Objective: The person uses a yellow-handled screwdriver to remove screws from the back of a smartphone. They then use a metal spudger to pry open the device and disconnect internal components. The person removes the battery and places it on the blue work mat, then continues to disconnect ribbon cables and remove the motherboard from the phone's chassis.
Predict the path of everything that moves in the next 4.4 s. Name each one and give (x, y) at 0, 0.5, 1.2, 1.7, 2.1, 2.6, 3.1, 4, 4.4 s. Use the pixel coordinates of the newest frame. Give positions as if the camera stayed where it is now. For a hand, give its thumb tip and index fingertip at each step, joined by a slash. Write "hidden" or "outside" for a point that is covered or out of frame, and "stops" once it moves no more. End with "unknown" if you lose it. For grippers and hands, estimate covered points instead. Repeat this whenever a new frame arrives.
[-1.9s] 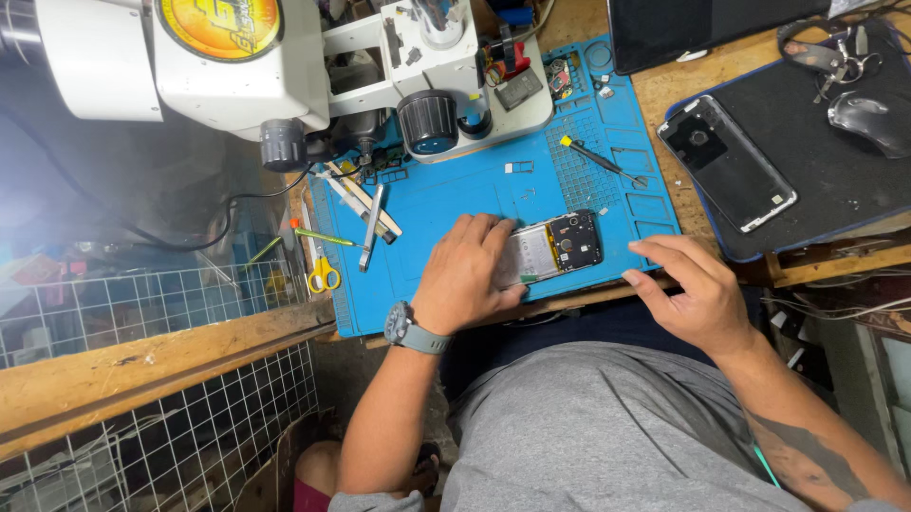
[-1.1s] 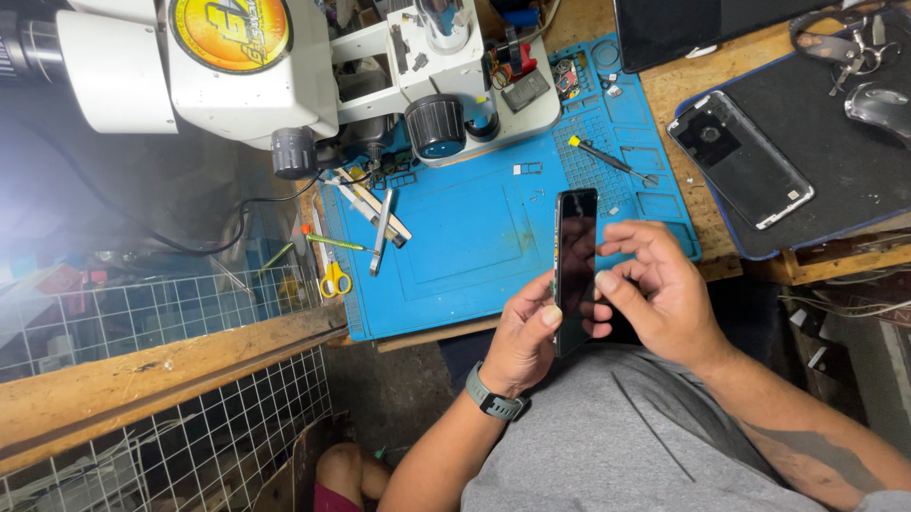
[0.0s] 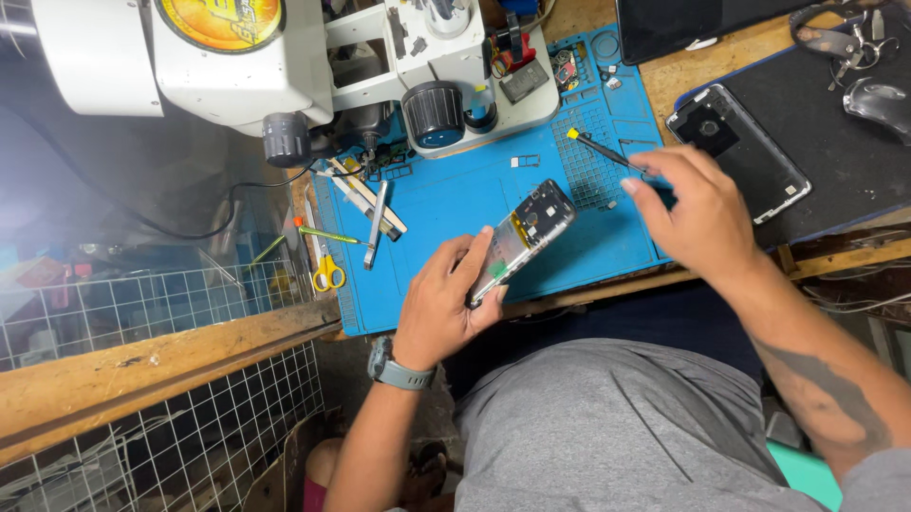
smartphone with back cover removed: (518, 242) (547, 248) (541, 253) stops
black screwdriver with yellow cap: (605, 152) (595, 144) (590, 232) (586, 239) (577, 240) (574, 235) (579, 234) stops
left hand: (499, 290)/(486, 232) (527, 284)/(520, 221) (535, 286)/(516, 210) (533, 285)/(512, 210) (540, 292)/(518, 219) (566, 251)/(555, 232) stops
right hand: (633, 186)/(638, 162) (598, 157)/(593, 128) (579, 239)/(600, 209) (567, 243)/(584, 223) (557, 240)/(557, 224) (568, 235)/(573, 222) (583, 235)/(594, 212) (578, 233)/(596, 204) (583, 232)/(601, 199)

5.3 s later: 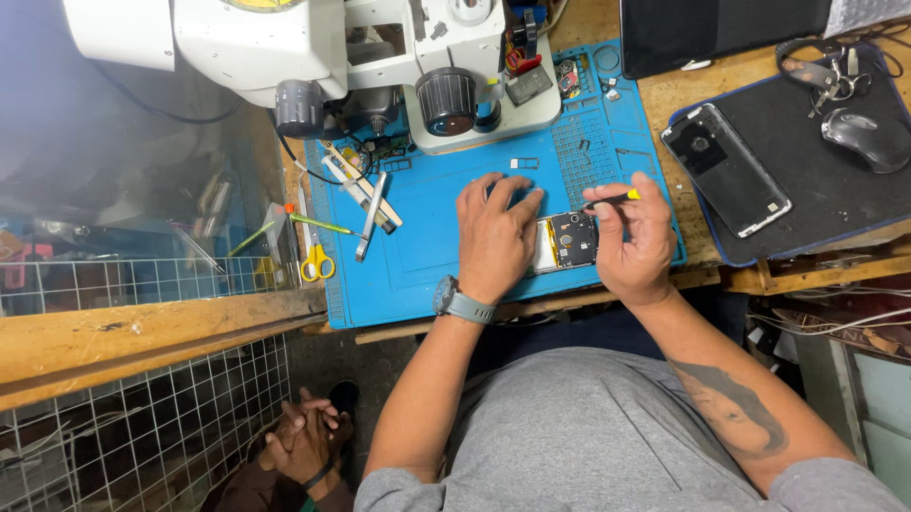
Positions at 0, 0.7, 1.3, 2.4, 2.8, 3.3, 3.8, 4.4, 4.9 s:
black screwdriver with yellow cap: (611, 201) (625, 217) (621, 222) (615, 223) (617, 218) (635, 214) (622, 229) (609, 234) (613, 233)
left hand: (531, 215)/(542, 193) (550, 276)/(524, 206) (551, 277)/(525, 207) (592, 237)/(590, 219) (596, 230)/(590, 220) (594, 230)/(588, 217) (531, 192)/(540, 174) (582, 257)/(576, 230) (593, 251)/(590, 236)
right hand: (601, 207)/(637, 173) (617, 220)/(645, 190) (591, 225)/(624, 205) (604, 226)/(630, 206) (619, 218)/(640, 196) (629, 219)/(673, 189) (614, 230)/(636, 205) (608, 236)/(621, 220) (611, 232)/(614, 219)

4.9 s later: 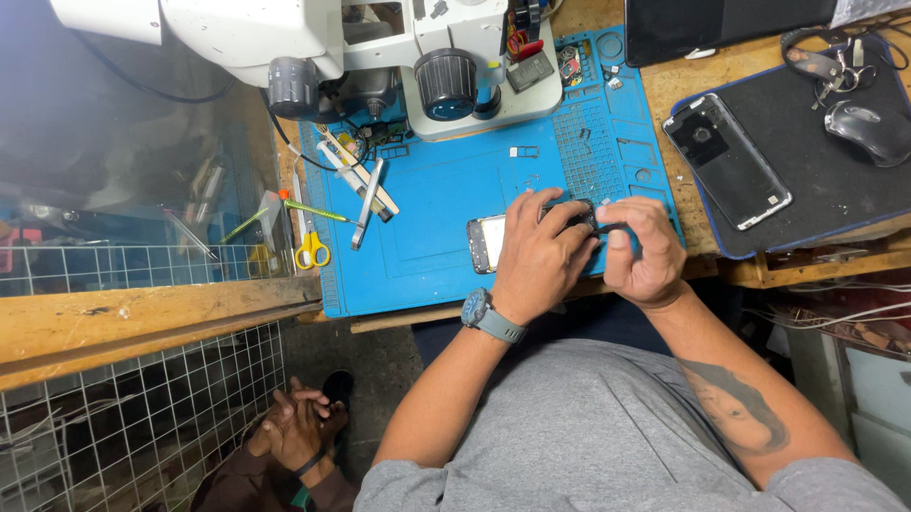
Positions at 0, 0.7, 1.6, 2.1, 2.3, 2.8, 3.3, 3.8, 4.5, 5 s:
black screwdriver with yellow cap: (612, 226) (613, 225) (622, 221) (638, 219) (628, 225) (618, 243) (608, 230) (613, 229) (653, 225) (630, 232)
left hand: (592, 244)/(589, 229) (591, 239)/(587, 230) (566, 244)/(575, 222) (570, 225)/(566, 220) (535, 201)/(540, 185) (551, 212)/(549, 194) (591, 249)/(584, 227) (601, 244)/(596, 234) (586, 231)/(579, 226) (564, 230)/(571, 209)
right hand: (610, 225)/(614, 212) (608, 228)/(628, 208) (622, 224)/(645, 200) (638, 222)/(679, 192) (629, 227)/(651, 202) (597, 233)/(617, 225) (591, 235)/(619, 212) (612, 222)/(632, 204) (650, 228)/(692, 195) (626, 232)/(652, 207)

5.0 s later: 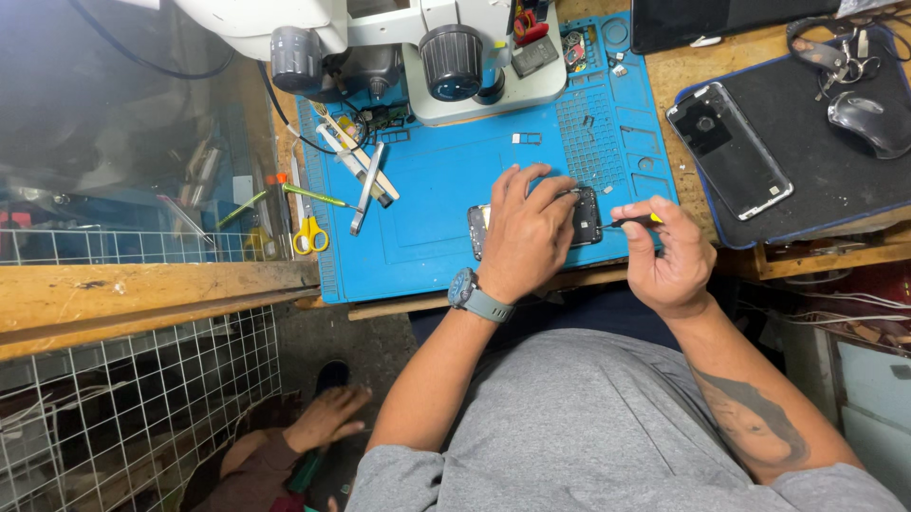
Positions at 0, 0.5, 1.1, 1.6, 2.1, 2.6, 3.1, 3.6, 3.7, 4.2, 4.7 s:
black screwdriver with yellow cap: (633, 220) (615, 225) (616, 216) (643, 215) (623, 233) (615, 235) (618, 236) (621, 232) (618, 236) (647, 219) (591, 234)
left hand: (567, 218)/(574, 198) (585, 231)/(586, 211) (598, 233)/(595, 220) (585, 220)/(580, 213) (537, 216)/(547, 194) (589, 250)/(582, 226) (600, 246)/(595, 232) (602, 245)/(596, 233) (599, 246)/(594, 234) (598, 243)/(596, 228) (555, 260)/(534, 221)
right hand: (629, 221)/(657, 195) (597, 227)/(625, 206) (620, 219)/(636, 189) (639, 221)/(669, 186) (610, 237)/(637, 212) (601, 243)/(627, 218) (604, 233)/(628, 211) (623, 229)/(638, 202) (617, 236)/(634, 211) (647, 223)/(681, 186) (582, 238)/(599, 215)

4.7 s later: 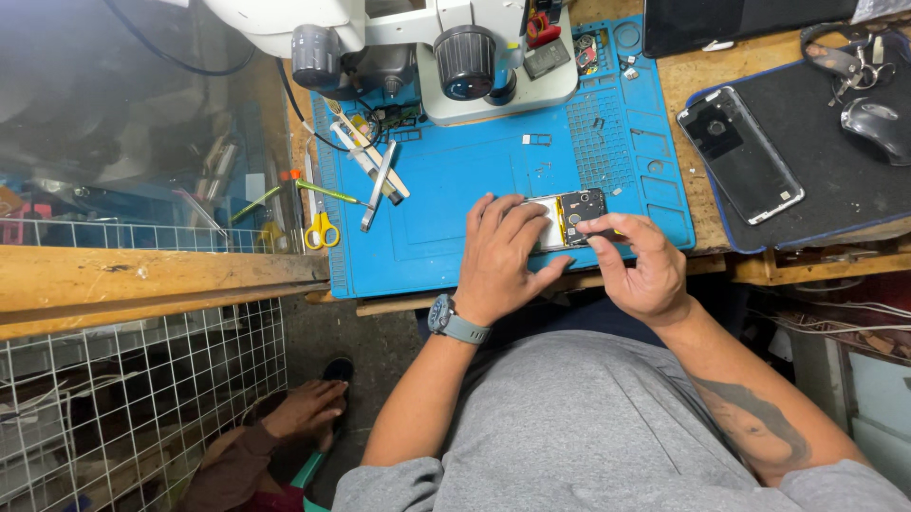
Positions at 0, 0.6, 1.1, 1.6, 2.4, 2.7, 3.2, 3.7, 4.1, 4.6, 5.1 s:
black screwdriver with yellow cap: (602, 233) (596, 240) (586, 229) (585, 233) (613, 225) (601, 231) (592, 236) (580, 225) (585, 227) (592, 224) (601, 217)
left hand: (565, 260)/(545, 220) (569, 254)/(553, 223) (574, 251)/(564, 231) (571, 249)/(568, 238) (572, 247)/(565, 241) (572, 258)/(560, 228) (573, 256)/(561, 225) (573, 248)/(566, 232) (572, 243)/(568, 232) (575, 243)/(569, 235) (573, 251)/(565, 225)
right hand: (592, 237)/(611, 215) (567, 245)/(584, 231) (586, 237)/(592, 213) (580, 244)/(593, 222) (609, 229)/(634, 195) (598, 231)/(617, 207) (575, 235)/(590, 219) (583, 227)/(583, 200) (584, 225)/(594, 202) (594, 225)/(605, 194) (602, 224)/(616, 189)

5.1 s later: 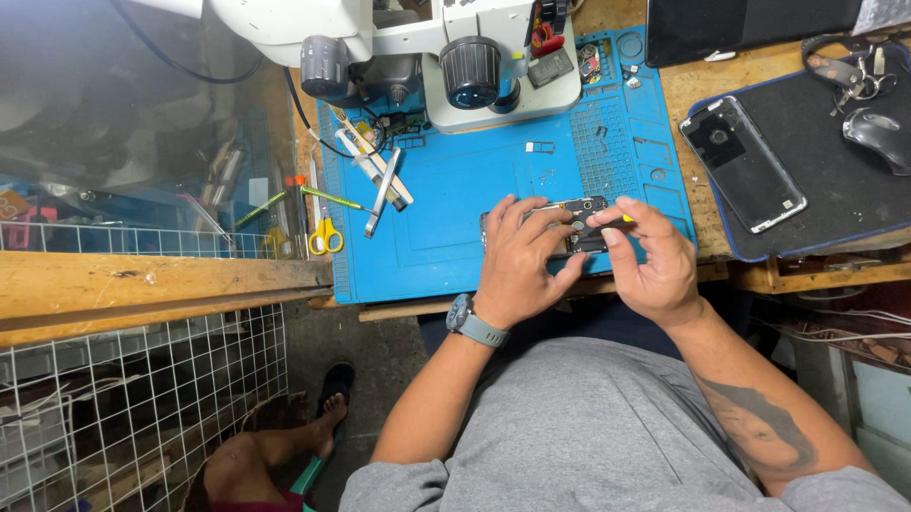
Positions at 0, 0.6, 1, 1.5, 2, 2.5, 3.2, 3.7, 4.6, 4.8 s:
black screwdriver with yellow cap: (608, 223) (622, 218) (642, 183) (659, 170) (656, 168) (668, 147) stops
metal spudger: hidden hidden hidden hidden hidden hidden hidden (374, 245) (686, 260) (672, 284)
green tweezers: (332, 199) (332, 199) (332, 199) (332, 199) (341, 169) (344, 159) stops
left hand: (579, 257)/(571, 231) (571, 243)/(567, 236) (550, 185)/(552, 175) (346, 220)/(334, 196) (310, 154)/(305, 153) (314, 153)/(309, 158) (317, 182)/(310, 181) (372, 242)/(370, 231) (550, 261)/(527, 200) (558, 267)/(544, 217)
right hand: (609, 231)/(622, 195) (617, 228)/(638, 190) (639, 195)/(642, 160) (657, 183)/(645, 162) (654, 185)/(663, 160) (657, 181)/(663, 159) (657, 186)/(661, 165) (648, 204)/(694, 165) (675, 247)/(670, 244) (655, 273)/(648, 262)

